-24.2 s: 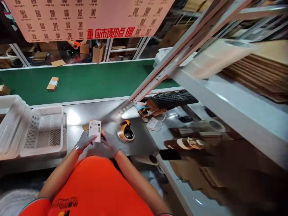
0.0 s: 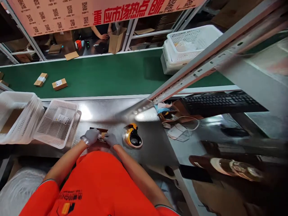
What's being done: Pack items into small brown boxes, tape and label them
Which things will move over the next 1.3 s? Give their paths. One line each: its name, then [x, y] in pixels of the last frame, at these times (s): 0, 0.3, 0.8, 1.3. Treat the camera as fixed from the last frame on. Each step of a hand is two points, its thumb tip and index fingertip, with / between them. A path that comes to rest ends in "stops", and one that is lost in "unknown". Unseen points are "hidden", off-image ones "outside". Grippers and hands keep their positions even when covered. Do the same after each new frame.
right hand: [102, 137]/[105, 141] [101, 139]/[102, 140] [105, 134]/[105, 137] [104, 139]/[101, 134]

